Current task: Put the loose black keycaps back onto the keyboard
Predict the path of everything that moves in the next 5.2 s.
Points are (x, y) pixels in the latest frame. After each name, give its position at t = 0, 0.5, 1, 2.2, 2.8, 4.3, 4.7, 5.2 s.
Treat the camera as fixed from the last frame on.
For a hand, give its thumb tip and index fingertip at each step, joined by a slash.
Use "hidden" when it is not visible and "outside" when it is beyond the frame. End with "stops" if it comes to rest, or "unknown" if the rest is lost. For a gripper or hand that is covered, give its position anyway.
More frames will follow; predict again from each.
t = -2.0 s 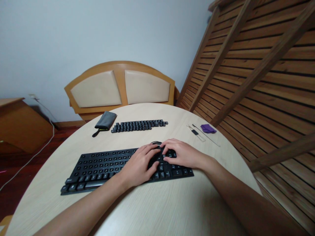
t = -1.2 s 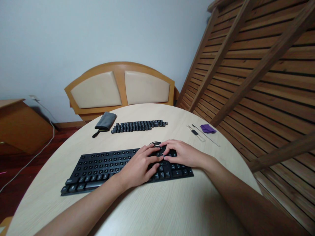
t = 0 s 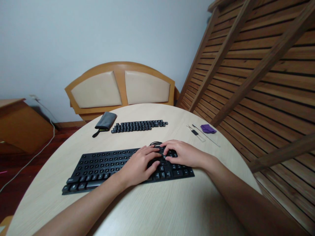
black keycap: (164, 125) (164, 125) (164, 126) (164, 154) (164, 156) stops
left hand: (158, 162)/(162, 157) (158, 161)/(159, 152) (157, 162)/(159, 152) (158, 162)/(159, 152) (158, 162)/(159, 152) (157, 165)/(164, 158) stops
right hand: (168, 158)/(165, 157) (168, 140)/(166, 135) (165, 130)/(163, 125) (165, 156)/(163, 155) (164, 158)/(162, 155) (166, 157)/(164, 155) (166, 157)/(165, 157) (166, 157)/(166, 157)

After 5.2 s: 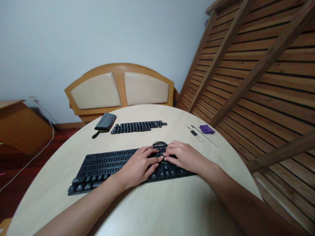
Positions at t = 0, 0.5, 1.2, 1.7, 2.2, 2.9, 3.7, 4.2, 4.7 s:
black keycap: (160, 127) (160, 127) (160, 127) (160, 127) (163, 130) (158, 155) (156, 157) (160, 154) (159, 159)
left hand: (157, 164)/(164, 160) (157, 165)/(163, 160) (156, 163)/(161, 154) (156, 161)/(157, 150) (156, 161)/(157, 150) (154, 158)/(156, 150) (155, 160)/(157, 157) (155, 160)/(158, 155) (158, 162)/(158, 160)
right hand: (165, 158)/(165, 158) (165, 158)/(165, 159) (165, 147)/(165, 149) (163, 134)/(162, 126) (165, 132)/(162, 130) (160, 156)/(157, 155) (160, 158)/(157, 156) (164, 153)/(161, 151) (163, 156)/(161, 150)

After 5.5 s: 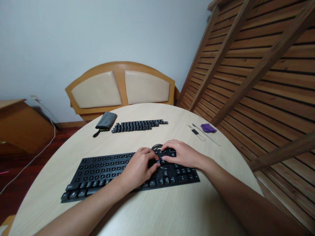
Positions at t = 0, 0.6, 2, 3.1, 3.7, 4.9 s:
black keycap: (166, 123) (166, 123) (166, 123) (171, 134) (168, 151) (167, 154)
right hand: (163, 158)/(162, 152) (163, 158)/(161, 152) (166, 139)/(165, 138) (172, 135)/(170, 134) (169, 153)/(167, 153) (168, 157)/(167, 155)

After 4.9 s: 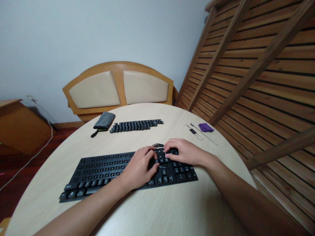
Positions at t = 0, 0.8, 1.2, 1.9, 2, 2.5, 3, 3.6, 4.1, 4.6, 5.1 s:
black keycap: (162, 122) (162, 122) (162, 122) (162, 122) (162, 122) (162, 122) (163, 124) (168, 142) (161, 157) (158, 157) (157, 157)
left hand: (157, 164)/(157, 161) (157, 164)/(166, 155) (158, 166)/(165, 159) (159, 166)/(165, 159) (159, 166)/(165, 158) (159, 166)/(163, 156) (159, 166)/(163, 157) (158, 165)/(160, 154) (156, 162)/(159, 155) stops
right hand: (166, 156)/(165, 154) (168, 155)/(166, 155) (168, 157)/(167, 158) (169, 157)/(167, 159) (168, 156)/(167, 158) (167, 133)/(166, 123) (164, 129)/(163, 123) (169, 144)/(167, 142) (162, 161)/(161, 157) (161, 159)/(160, 157) (161, 159)/(158, 157)

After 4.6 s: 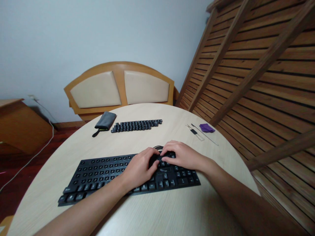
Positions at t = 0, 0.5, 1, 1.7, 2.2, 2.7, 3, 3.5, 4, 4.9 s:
black keycap: (160, 123) (160, 123) (160, 123) (160, 123) (160, 123) (160, 123) (160, 123) (166, 132) (160, 150) (158, 154)
left hand: (157, 161)/(160, 156) (154, 160)/(159, 155) (154, 160)/(158, 155) (161, 159)/(161, 161) (158, 157)/(160, 161) (156, 157)/(159, 160) (156, 157)/(159, 160) (156, 158)/(159, 158) (158, 157)/(158, 148) (156, 156)/(159, 154)
right hand: (162, 159)/(161, 157) (162, 159)/(159, 157) (163, 159)/(158, 157) (163, 159)/(164, 160) (164, 160)/(163, 160) (167, 136)/(165, 131) (163, 129)/(161, 121) (168, 133)/(166, 132) (163, 152)/(159, 150) (164, 164)/(162, 156)

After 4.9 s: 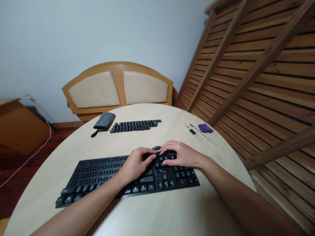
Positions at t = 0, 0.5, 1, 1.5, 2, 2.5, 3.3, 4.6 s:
black keycap: (159, 121) (159, 121) (159, 121) (159, 121) (159, 121) (159, 121) (159, 121) (170, 137)
left hand: (155, 156)/(159, 154) (155, 158)/(157, 158) (155, 160)/(156, 159) (156, 160)/(156, 161) (156, 160)/(156, 162) (156, 161)/(157, 163) (154, 158)/(157, 159) (155, 158)/(157, 159)
right hand: (163, 164)/(161, 156) (164, 170)/(161, 157) (164, 169)/(160, 158) (163, 169)/(160, 158) (163, 170)/(160, 159) (163, 170)/(160, 159) (165, 136)/(164, 131) (171, 137)/(169, 136)

